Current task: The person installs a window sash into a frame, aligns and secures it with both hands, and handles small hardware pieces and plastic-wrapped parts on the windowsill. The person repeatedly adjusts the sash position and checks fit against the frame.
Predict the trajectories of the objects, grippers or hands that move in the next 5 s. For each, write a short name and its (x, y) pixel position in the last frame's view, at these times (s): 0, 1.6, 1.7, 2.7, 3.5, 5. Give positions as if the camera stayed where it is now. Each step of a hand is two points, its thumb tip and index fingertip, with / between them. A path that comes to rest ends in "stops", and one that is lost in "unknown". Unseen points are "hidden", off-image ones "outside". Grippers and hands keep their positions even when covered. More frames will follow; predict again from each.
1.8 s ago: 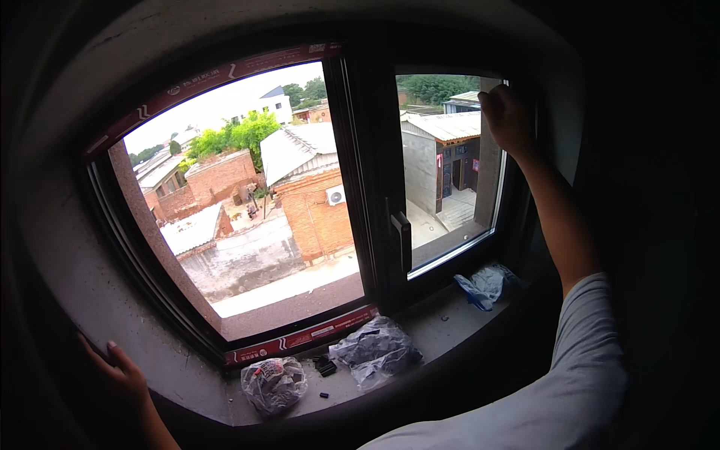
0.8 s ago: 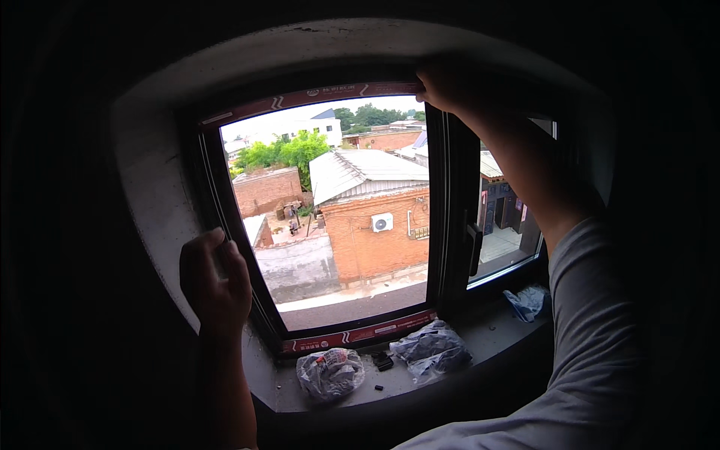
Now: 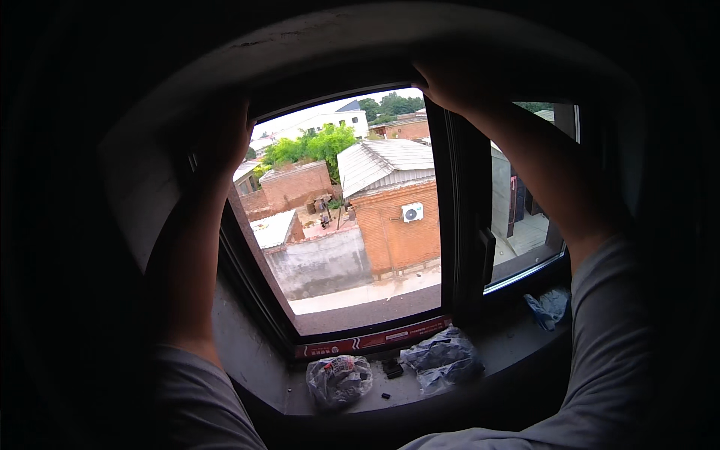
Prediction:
long black window bead strip with red tape: (328, 87) (506, 319) (505, 320) (497, 322) stops
small black plastic clip: hidden hidden hidden (395, 368) (413, 405) (414, 422)
left hand: (255, 115)/(245, 97) (397, 399)/(394, 387) (393, 399)/(390, 390) (393, 375)/(391, 366) (411, 412)/(409, 409) (373, 421)/(376, 424)
right hand: (414, 81)/(419, 65) (543, 311)/(534, 289) (542, 312)/(533, 289) (505, 342)/(505, 340) (488, 366)/(489, 368) (411, 436)/(423, 432)

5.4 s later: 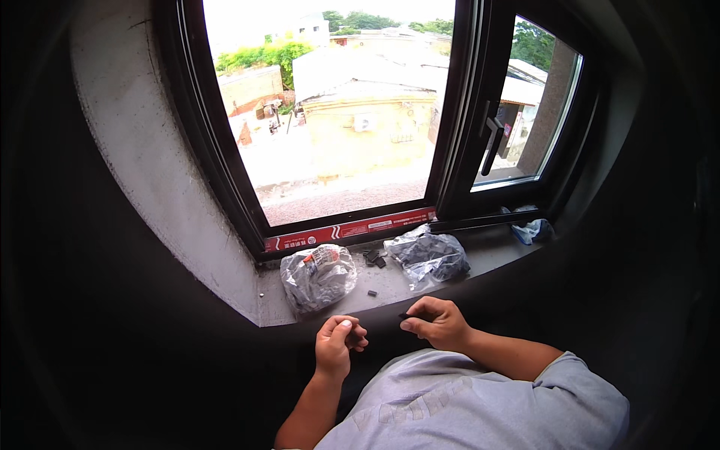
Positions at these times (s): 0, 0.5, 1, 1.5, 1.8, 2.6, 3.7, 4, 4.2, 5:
small black plastic clip: (404, 316) (425, 282) (399, 205) (400, 206) (399, 207) (402, 206) hidden hidden hidden hidden
small black plastic clip: hidden (315, 286) (284, 296) (275, 298) (274, 299) (272, 298) (278, 243) (301, 222) (296, 225) (296, 226)
left hand: (345, 322)/(354, 322) (320, 285)/(314, 274) (288, 292)/(283, 288) (278, 294)/(277, 290) (277, 296)/(277, 293) (277, 295)/(277, 293) (278, 247)/(275, 245) (295, 226)/(293, 221) (295, 228)/(292, 225) (295, 227)/(289, 226)
right hand: (405, 325)/(405, 317) (428, 290)/(429, 283) (404, 206)/(406, 202) (404, 206)/(406, 203) (403, 206)/(406, 204) (405, 206)/(404, 203) (469, 256)/(469, 254) stops

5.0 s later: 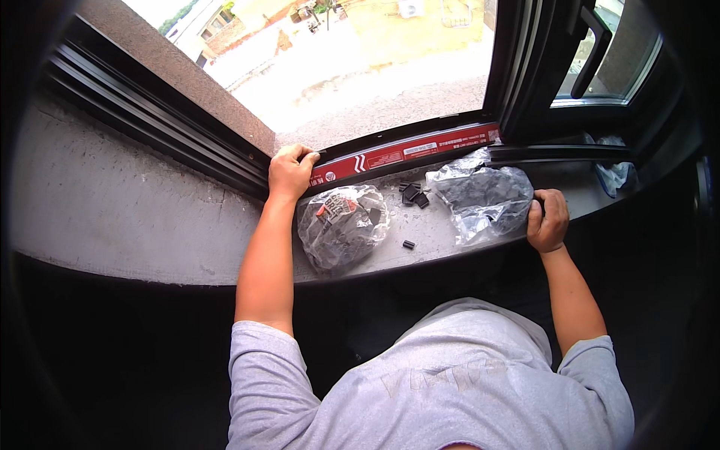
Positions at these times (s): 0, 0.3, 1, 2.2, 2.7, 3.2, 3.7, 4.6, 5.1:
small black plastic clip: hidden hidden hidden (412, 192) (435, 229) (430, 73) hidden hidden hidden
left hand: (315, 155)/(309, 154) (324, 153)/(307, 158) (309, 157)/(305, 155) (411, 196)/(408, 185) (428, 233)/(428, 229) (276, 233)/(280, 228) (117, 229)/(107, 222) (116, 238)/(103, 230) (115, 241)/(103, 233)
right hand: (536, 201)/(538, 195) (534, 200)/(536, 195) (532, 200)/(534, 194) (531, 200)/(536, 190) (439, 242)/(439, 230) (441, 67)/(434, 67) unknown

